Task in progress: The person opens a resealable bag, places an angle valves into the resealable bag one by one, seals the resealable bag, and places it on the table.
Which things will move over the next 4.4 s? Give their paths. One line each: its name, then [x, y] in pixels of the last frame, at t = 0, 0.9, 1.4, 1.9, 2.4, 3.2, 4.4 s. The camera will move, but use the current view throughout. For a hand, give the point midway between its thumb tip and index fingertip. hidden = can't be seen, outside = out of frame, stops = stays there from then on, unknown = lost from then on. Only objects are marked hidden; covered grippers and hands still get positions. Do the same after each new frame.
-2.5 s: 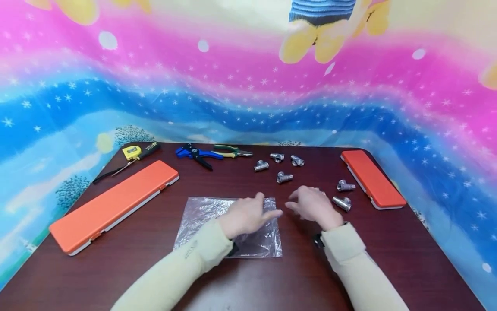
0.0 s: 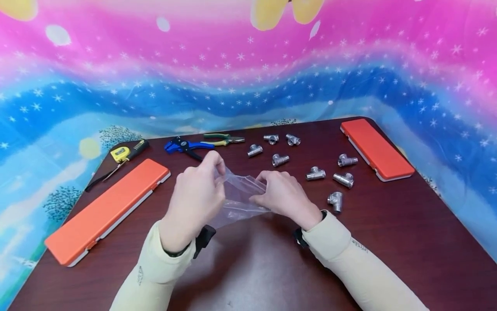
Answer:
clear resealable plastic bag: [237, 199] [232, 198] [233, 204] [245, 213] [240, 214] [235, 213] [225, 215]
chrome angle valve: [335, 201] [335, 201] [335, 201] [335, 201] [335, 201] [317, 193] [249, 208]
left hand: [215, 176] [223, 190] [236, 194] [246, 207] [242, 210] [237, 211] [234, 211]
right hand: [250, 192] [257, 200] [260, 205] [277, 190] [328, 197] [309, 196] [242, 211]

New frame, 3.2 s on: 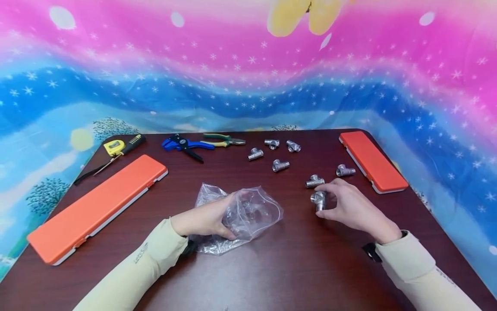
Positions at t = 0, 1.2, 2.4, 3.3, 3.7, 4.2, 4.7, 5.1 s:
chrome angle valve: [318, 200] [251, 212] [259, 223] [258, 223] hidden hidden hidden hidden
chrome angle valve: [342, 188] [342, 188] [344, 190] [298, 201] [264, 216] [257, 221] stops
right hand: [312, 203] [246, 215] [338, 191] [292, 202] [257, 216] [274, 200] [311, 190] [304, 186]

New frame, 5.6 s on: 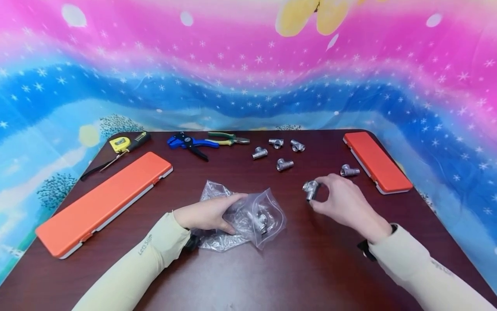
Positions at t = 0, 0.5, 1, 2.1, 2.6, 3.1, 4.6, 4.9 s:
chrome angle valve: [311, 189] [276, 223] [264, 223] [276, 223] [277, 222] hidden [277, 224] [276, 223]
chrome angle valve: [349, 171] [349, 171] [349, 171] [348, 170] [316, 184] [265, 212] hidden hidden
chrome angle valve: [284, 164] [284, 164] [284, 164] [284, 164] [284, 164] hidden [289, 167] [292, 191]
right hand: [308, 193] [275, 224] [258, 213] [343, 179] [313, 187] [263, 213] [286, 172] [291, 191]

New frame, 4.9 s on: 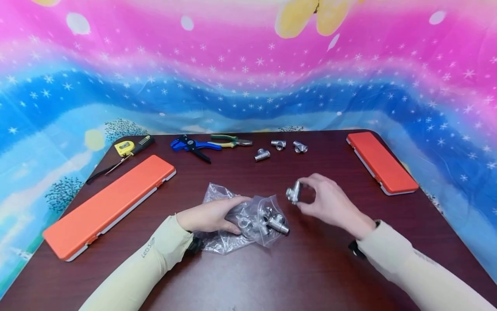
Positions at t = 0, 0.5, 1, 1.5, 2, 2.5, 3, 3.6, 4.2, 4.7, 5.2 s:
chrome angle valve: [294, 193] [276, 216] [267, 216] hidden hidden hidden hidden hidden hidden hidden hidden
chrome angle valve: [300, 148] [300, 148] [300, 148] [300, 148] [300, 148] [302, 159] [290, 215] [265, 215] hidden hidden hidden
right hand: [293, 193] [276, 216] [261, 214] [304, 158] [297, 147] [300, 161] [288, 217] [258, 221] [271, 210] [270, 162] [257, 159]

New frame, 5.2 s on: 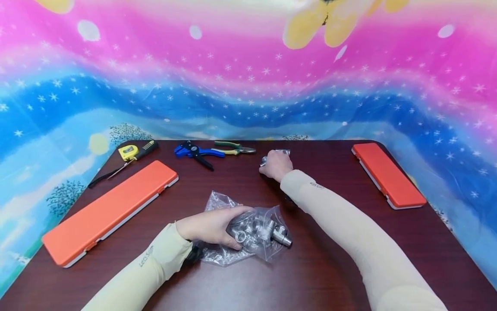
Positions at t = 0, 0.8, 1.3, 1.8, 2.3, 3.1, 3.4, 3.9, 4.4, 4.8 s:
chrome angle valve: [264, 162] [304, 210] [281, 235] [268, 232] [268, 233] [266, 233] [266, 232] [265, 232] [266, 232] hidden
chrome angle valve: [283, 152] [283, 152] [283, 152] [283, 152] [283, 152] [282, 154] [289, 158] [301, 187] [280, 232] [270, 231]
right hand: [261, 166] [302, 212] [280, 237] [265, 231] [275, 220] [280, 150] [284, 157] [297, 191] [277, 235] [265, 235]

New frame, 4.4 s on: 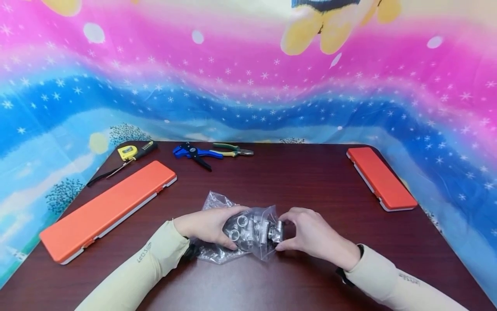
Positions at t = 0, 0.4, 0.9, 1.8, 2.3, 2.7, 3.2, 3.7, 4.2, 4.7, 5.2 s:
clear resealable plastic bag: [237, 229] [237, 229] [237, 229] [235, 231] [235, 232] [238, 231] [247, 213] [266, 195] [268, 194] [271, 192] [274, 195]
chrome angle valve: [276, 231] [266, 229] [264, 232] hidden hidden hidden hidden hidden hidden hidden hidden
left hand: [241, 228] [241, 228] [241, 227] [243, 205] [265, 211] [263, 199] [241, 161] [229, 154] [233, 156] [234, 158] [237, 161]
right hand: [274, 234] [261, 233] [259, 236] [263, 249] [251, 255] [259, 254] [290, 211] [306, 167] [301, 166] [316, 158] [305, 164]

